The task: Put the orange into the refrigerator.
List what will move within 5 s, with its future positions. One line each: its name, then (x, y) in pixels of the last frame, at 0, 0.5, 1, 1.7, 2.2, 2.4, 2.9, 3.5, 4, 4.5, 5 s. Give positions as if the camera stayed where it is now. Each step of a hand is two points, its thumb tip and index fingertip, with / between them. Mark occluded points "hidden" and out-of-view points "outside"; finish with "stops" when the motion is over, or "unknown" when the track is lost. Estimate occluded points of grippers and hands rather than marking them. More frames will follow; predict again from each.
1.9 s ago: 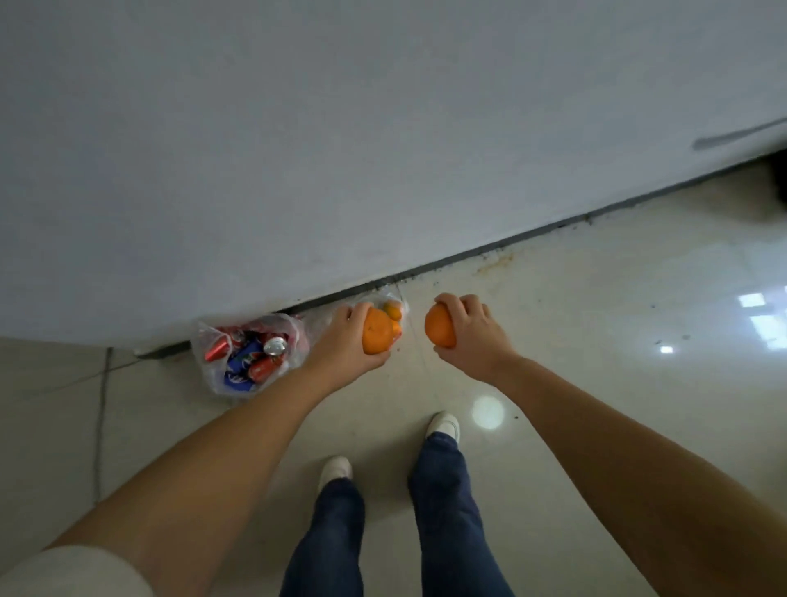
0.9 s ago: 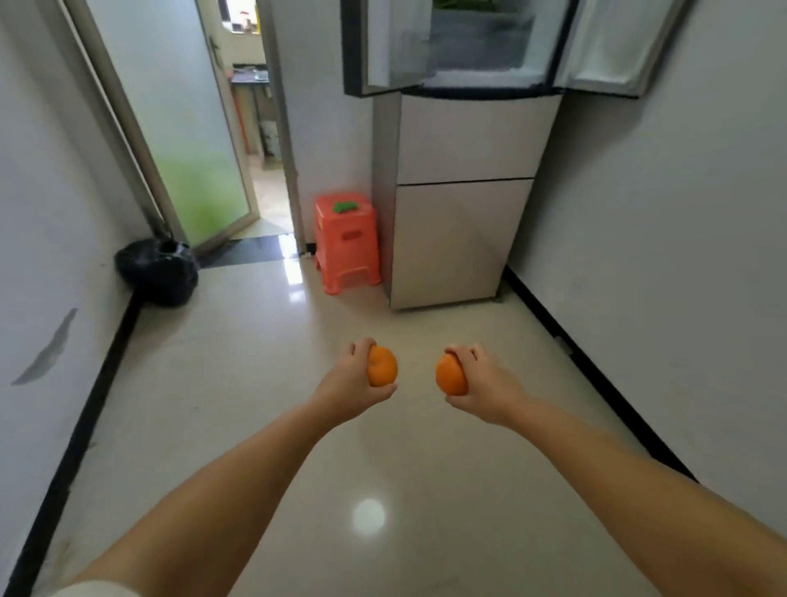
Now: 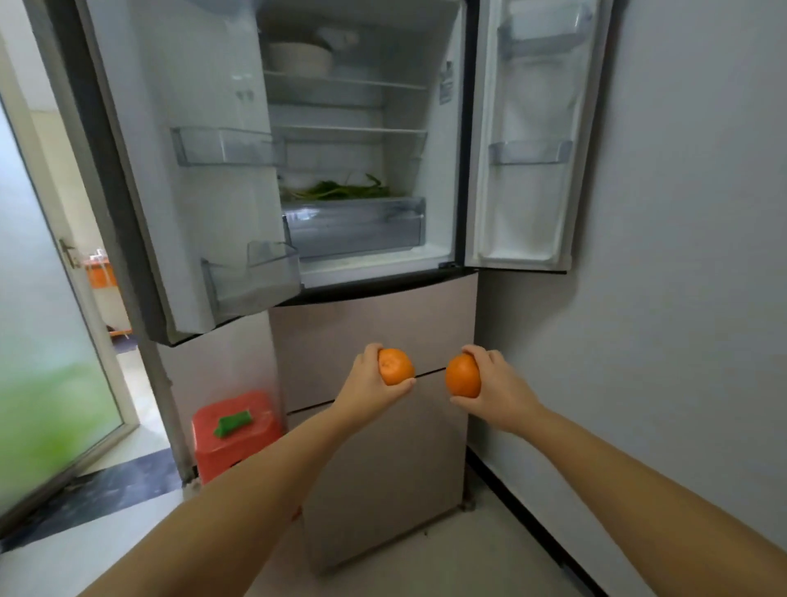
orange: (395, 367) (384, 247) (356, 211) (373, 209) (383, 218) (393, 181) (378, 203) (381, 232) (389, 235) stops
orange: (464, 375) (426, 245) (396, 200) (423, 197) (434, 206) (427, 179) (402, 205) (404, 229) (403, 237) (407, 229) (407, 229)
clear plastic fridge drawer: (354, 229) (354, 229) (356, 229) (368, 237) (368, 245) (376, 253) stops
left hand: (415, 380)/(390, 349) (390, 230)/(377, 241) (356, 198)/(354, 209) (371, 195)/(367, 205) (383, 202)/(378, 210) (393, 169)/(393, 173) (390, 208)/(385, 201) (384, 234)/(380, 227) (392, 239)/(389, 225) (379, 200)/(373, 203) (358, 249)/(348, 251)
right hand: (446, 397)/(461, 346) (416, 241)/(424, 242) (393, 190)/(390, 198) (424, 184)/(414, 194) (434, 193)/(420, 207) (428, 165)/(411, 179) (398, 214)/(393, 204) (402, 232)/(400, 228) (400, 238)/(392, 227) (392, 194)/(393, 198) (370, 243)/(359, 236)

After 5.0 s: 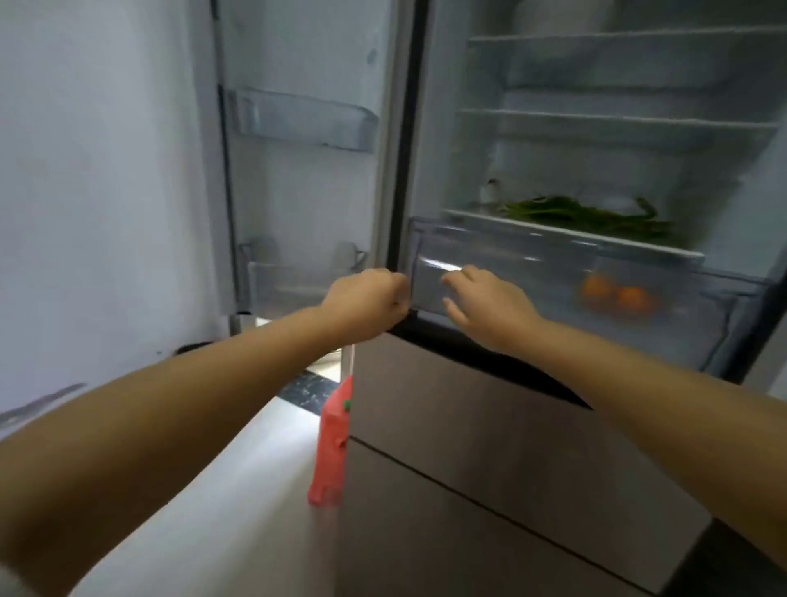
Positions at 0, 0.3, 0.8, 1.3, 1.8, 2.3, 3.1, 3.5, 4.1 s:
left hand: (407, 296)/(403, 294) (56, 461)/(65, 458) unknown
right hand: (443, 296)/(444, 278) (144, 460)/(150, 430) unknown

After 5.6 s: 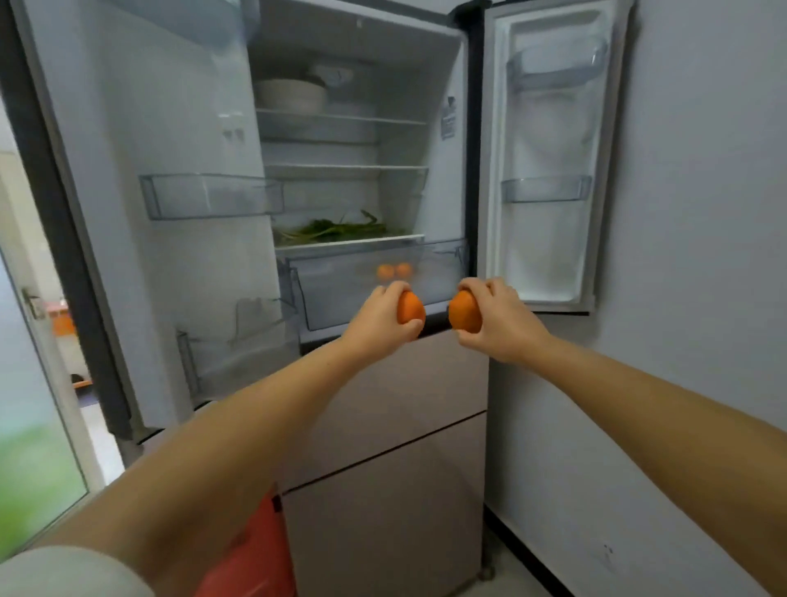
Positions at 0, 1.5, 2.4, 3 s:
orange: (409, 309) (344, 290) (388, 263) hidden
orange: (465, 311) (367, 284) (406, 261) hidden
left hand: (421, 320)/(411, 289) (352, 284)/(347, 281) (342, 248)/(340, 254) outside
right hand: (454, 331)/(459, 284) (365, 272)/(355, 269) (372, 248)/(365, 250) outside

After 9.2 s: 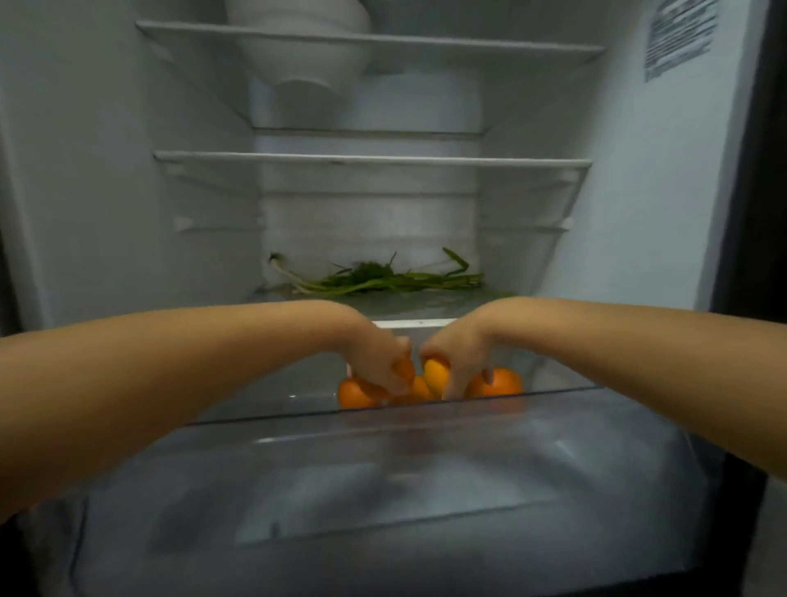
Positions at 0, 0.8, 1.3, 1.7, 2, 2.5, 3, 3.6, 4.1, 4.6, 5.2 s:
orange: (393, 373) (382, 422) stops
orange: (441, 375) (447, 417) (455, 427) stops
left hand: (408, 391)/(399, 358) (402, 429)/(409, 377) (320, 341)/(310, 320) unknown
right hand: (445, 404)/(428, 375) (420, 413)/(424, 381) (370, 324)/(367, 314) unknown

